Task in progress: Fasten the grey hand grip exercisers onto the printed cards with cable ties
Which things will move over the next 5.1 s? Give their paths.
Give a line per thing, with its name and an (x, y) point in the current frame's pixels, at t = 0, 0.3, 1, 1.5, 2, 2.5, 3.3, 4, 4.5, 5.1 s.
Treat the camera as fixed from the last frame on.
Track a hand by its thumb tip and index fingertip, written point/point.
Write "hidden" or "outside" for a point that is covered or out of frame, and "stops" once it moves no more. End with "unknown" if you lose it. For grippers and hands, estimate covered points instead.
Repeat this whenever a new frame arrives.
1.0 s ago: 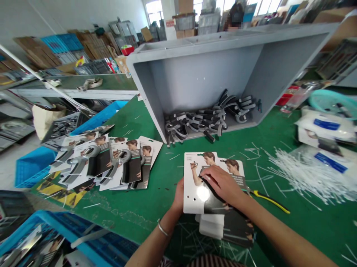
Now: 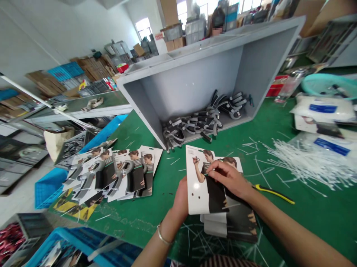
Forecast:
printed backing card: (205, 182) (207, 181) (206, 179) (206, 175) (213, 179) (219, 180) (209, 198) (228, 193) (217, 193) (216, 190)
white cable tie: (212, 170) (207, 174) (205, 172) (207, 172) hidden hidden hidden hidden hidden hidden
white cable tie: hidden hidden hidden hidden hidden hidden (264, 168) (272, 148) (214, 164) (209, 161)
left hand: (204, 186)/(204, 187) (200, 185)/(200, 186) (200, 182)/(197, 185) (193, 174)/(194, 167) (201, 183)/(198, 173) (198, 183)/(195, 174) (183, 182)/(183, 174) (201, 177)/(202, 172) (195, 180)/(196, 175) (195, 176)/(195, 172)
right hand: (211, 171)/(209, 172) (213, 174)/(206, 176) (214, 174)/(205, 175) (209, 175)/(208, 176) (245, 172)/(242, 170) (262, 166)/(260, 165) (266, 170)/(262, 171) (271, 145)/(264, 145) (214, 166)/(209, 168) (207, 162)/(204, 164)

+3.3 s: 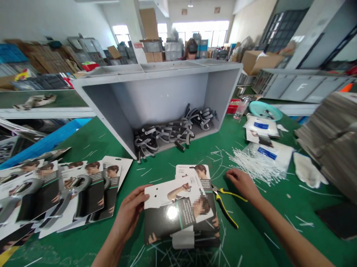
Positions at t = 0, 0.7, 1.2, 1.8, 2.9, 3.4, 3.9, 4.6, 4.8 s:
printed backing card: (178, 208) (195, 200) (185, 202) (184, 198) stops
white cable tie: (226, 173) (229, 156) (178, 173) (173, 170) (167, 181) (167, 179) (167, 181) (166, 185) (165, 186)
left hand: (152, 194)/(153, 186) (171, 187)/(172, 181) (164, 190)/(166, 185) (165, 186)/(166, 182) (164, 205)/(169, 207) (172, 191)/(173, 184) (172, 196)/(173, 186) (170, 198)/(171, 187) (171, 193)/(168, 185)
right hand: (227, 175)/(225, 176) (229, 153)/(224, 153) (181, 175)/(178, 177) (177, 170)/(174, 173) (173, 181)/(170, 183) (174, 180)/(171, 180) (177, 181)/(169, 183) unknown

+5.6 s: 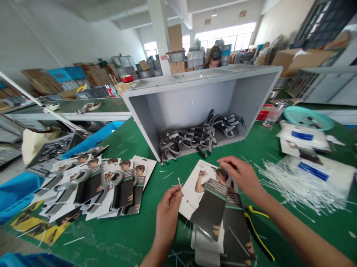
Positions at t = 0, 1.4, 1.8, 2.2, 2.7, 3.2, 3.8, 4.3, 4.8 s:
printed backing card: (205, 197) (215, 209) (212, 207) stops
white cable tie: hidden (202, 193) (213, 193) (213, 195) (214, 195) (214, 195) (213, 195) hidden hidden
white cable tie: (181, 187) (221, 224) (221, 224) (221, 224) (221, 224) (221, 224) (216, 226) (212, 228) (215, 226)
left hand: (186, 193)/(185, 188) (200, 192)/(204, 188) (213, 190)/(216, 188) (214, 193)/(217, 192) (213, 193)/(218, 192) (214, 196)/(218, 196) (227, 228)/(225, 221) (205, 230)/(206, 223) (211, 220)/(215, 218)
right hand: (219, 164)/(214, 165) (230, 200)/(228, 200) (214, 196)/(213, 198) (217, 199)/(217, 203) (219, 203)/(219, 207) (217, 197)/(216, 201) (223, 196)/(218, 195) (222, 223)/(221, 226) (219, 223)/(222, 225)

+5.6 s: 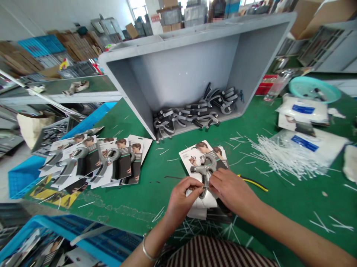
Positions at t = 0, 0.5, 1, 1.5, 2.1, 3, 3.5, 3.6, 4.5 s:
printed backing card: (202, 174) (202, 174) (202, 174) (202, 174) (202, 174) (202, 174) (207, 172) (206, 174) (164, 168)
grey hand grip exerciser: (207, 171) (206, 170) (207, 172) (207, 172) (207, 171) (208, 168) (208, 171) (206, 174) (162, 167)
white cable tie: (205, 187) (203, 188) (205, 188) (205, 188) (201, 190) (201, 182) (199, 186) (196, 187) hidden
left hand: (201, 189)/(203, 188) (202, 189)/(205, 189) (200, 189)/(202, 189) (201, 189)/(203, 189) (201, 191)/(206, 191) (205, 196)/(201, 177) (198, 190)/(200, 179) (194, 191)/(196, 181) (154, 186)/(153, 178)
right hand: (210, 184)/(212, 188) (205, 189)/(210, 190) (213, 185)/(214, 190) (212, 186)/(213, 190) (205, 190)/(207, 191) (205, 186)/(202, 188) (248, 181)/(244, 178) (254, 191)/(255, 180) unknown

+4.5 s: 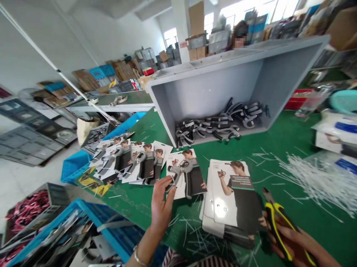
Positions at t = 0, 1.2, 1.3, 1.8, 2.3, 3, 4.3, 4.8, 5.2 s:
printed backing card: (186, 174) (216, 188) (215, 187) (215, 186) (216, 185) (216, 185) (142, 163) stops
printed backing card: (234, 194) (234, 194) (234, 194) (234, 194) (234, 194) (234, 194) (234, 194) (232, 195) (225, 194)
grey hand grip exerciser: (183, 173) (213, 188) (213, 187) (214, 187) (214, 186) (214, 185) (142, 160) stops
yellow and black cutting pliers: hidden (226, 192) (225, 190) (228, 195) (224, 190) (222, 192) (298, 232) stops
white cable tie: hidden hidden hidden hidden hidden hidden hidden (284, 178) (266, 172)
left hand: (175, 189)/(175, 182) (202, 201)/(205, 191) (202, 200)/(205, 191) (201, 197)/(202, 189) (202, 195)/(203, 188) (202, 196)/(203, 188) (169, 176)/(168, 167) (213, 187)/(209, 176) (204, 183)/(202, 183)

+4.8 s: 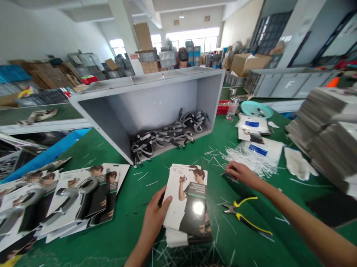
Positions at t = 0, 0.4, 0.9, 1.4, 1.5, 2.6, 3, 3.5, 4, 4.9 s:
printed backing card: (186, 199) (181, 200) (168, 203) (156, 206) (156, 208) (160, 197) (164, 201) (155, 193) (160, 191) (162, 195)
white cable tie: (223, 168) (207, 169) (191, 180) (163, 174) (159, 179) (169, 181) (169, 187) (167, 187) (166, 180) (163, 180)
left hand: (172, 197)/(169, 186) (163, 196)/(163, 196) (156, 196)/(155, 202) (143, 208)/(143, 213) (142, 211)/(142, 217) (152, 196)/(157, 190) (160, 197)/(163, 191) (149, 182)/(152, 181) unknown
right hand: (226, 170)/(227, 173) (213, 176)/(213, 181) (190, 183)/(192, 183) (159, 181)/(164, 181) (156, 184)/(160, 186) (166, 185)/(163, 186) (166, 192)/(164, 194) (164, 190)/(163, 191) (161, 186)/(161, 188) (164, 181)/(164, 182)

